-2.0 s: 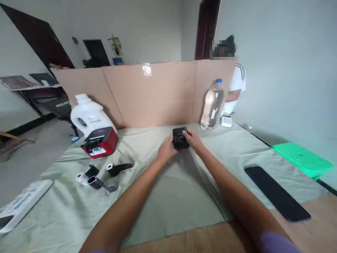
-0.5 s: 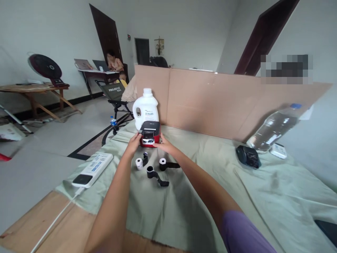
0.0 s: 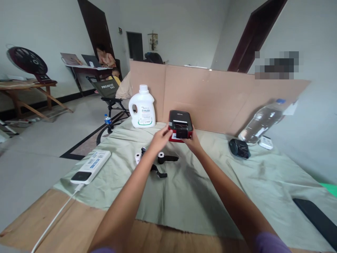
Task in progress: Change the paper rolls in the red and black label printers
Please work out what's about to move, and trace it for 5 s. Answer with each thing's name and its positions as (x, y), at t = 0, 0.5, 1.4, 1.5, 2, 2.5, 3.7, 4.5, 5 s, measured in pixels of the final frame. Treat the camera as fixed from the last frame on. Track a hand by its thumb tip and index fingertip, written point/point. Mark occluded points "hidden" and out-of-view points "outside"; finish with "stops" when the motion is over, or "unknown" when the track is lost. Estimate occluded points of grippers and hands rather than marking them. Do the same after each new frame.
red label printer with black lid: (181, 126) (210, 158) (209, 154) (209, 155) (208, 156) (209, 157) (209, 161) (206, 158) (206, 159)
left hand: (171, 132)/(170, 123) (198, 166)/(194, 153) (195, 167)/(193, 154) (195, 167)/(193, 154) (195, 169)/(192, 155) (195, 169)/(193, 154) (189, 167)/(192, 153) stops
right hand: (179, 138)/(186, 123) (206, 170)/(216, 153) (205, 172)/(217, 154) (205, 172)/(217, 154) (204, 172)/(217, 155) (204, 171)/(216, 154) (210, 171)/(219, 153) (208, 151)/(200, 150) (204, 153)/(201, 151)

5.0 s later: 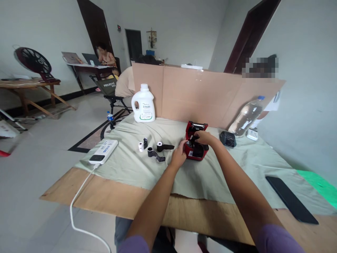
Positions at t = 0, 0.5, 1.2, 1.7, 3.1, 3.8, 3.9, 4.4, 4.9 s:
black paper roll with white end and curled tail: hidden (164, 126) (161, 135) stops
left hand: (184, 153)/(188, 140) (186, 150)/(188, 140) (187, 152)/(192, 142) (184, 151)/(186, 139) (200, 142)/(200, 143) (194, 136)/(195, 130) (189, 137)/(188, 127) (189, 139)/(186, 131) (190, 139)/(189, 133)
right hand: (196, 141)/(194, 139) (164, 127)/(164, 123) (158, 135)/(156, 135) (151, 143)/(151, 142) (209, 127)/(206, 127) (206, 141)/(205, 135) stops

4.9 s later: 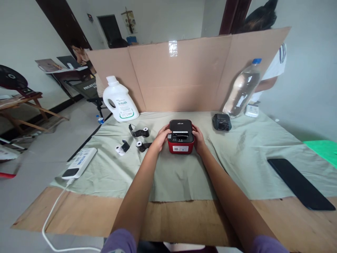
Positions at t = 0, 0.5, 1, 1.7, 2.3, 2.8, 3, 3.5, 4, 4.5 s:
black paper roll with white end: (141, 146) (141, 146) (132, 146) (142, 150) (143, 158) (143, 158) (143, 158) (143, 157) (140, 151) (137, 150)
black paper roll with white end and curled tail: (145, 132) (145, 132) (145, 132) (145, 132) (145, 132) (145, 134) (144, 137) stops
left hand: (172, 132)/(172, 124) (138, 118)/(139, 117) (134, 141)/(126, 135) (153, 145)/(151, 145) (143, 136)/(142, 128) (147, 135)/(144, 134) (146, 137)/(143, 137) (146, 164)/(144, 151) (137, 147)/(140, 152) (143, 151)/(140, 146)

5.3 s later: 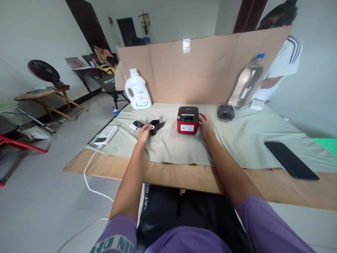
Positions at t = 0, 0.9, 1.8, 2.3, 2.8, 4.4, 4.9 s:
red label printer with black lid: (188, 121) (188, 121) (188, 121) (188, 121) (188, 121) (148, 109) (148, 110)
left hand: (152, 127)/(152, 125) (152, 128)/(153, 125) (151, 127)/(151, 124) (150, 126)/(150, 122) (169, 124)/(169, 119) unknown
right hand: (199, 116)/(199, 114) (200, 116)/(199, 113) (200, 116)/(199, 114) (200, 116)/(199, 114) (200, 116)/(197, 115) (151, 114)/(152, 108) (208, 124)/(207, 124)

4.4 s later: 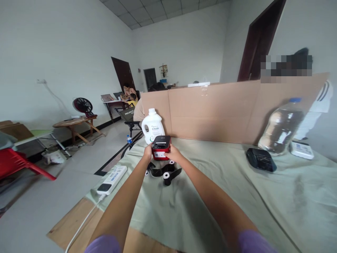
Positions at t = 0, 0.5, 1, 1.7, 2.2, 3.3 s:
small black label printer: (261, 160) (261, 160) (261, 160) (260, 158) (229, 166) (215, 190)
right hand: (165, 155)/(166, 147) (239, 178)/(236, 176) (266, 173)/(286, 172) (251, 162)/(272, 162) (225, 170)/(239, 166) (210, 201)/(224, 189)

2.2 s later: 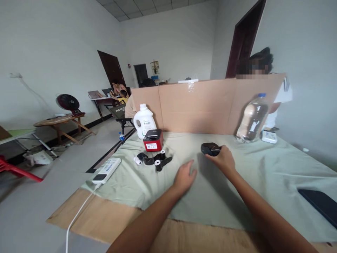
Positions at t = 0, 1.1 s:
small black label printer: (211, 150) (198, 169)
left hand: (196, 170)/(195, 161) (189, 168)/(192, 164)
right hand: (207, 154)/(219, 150) (194, 178)/(205, 168)

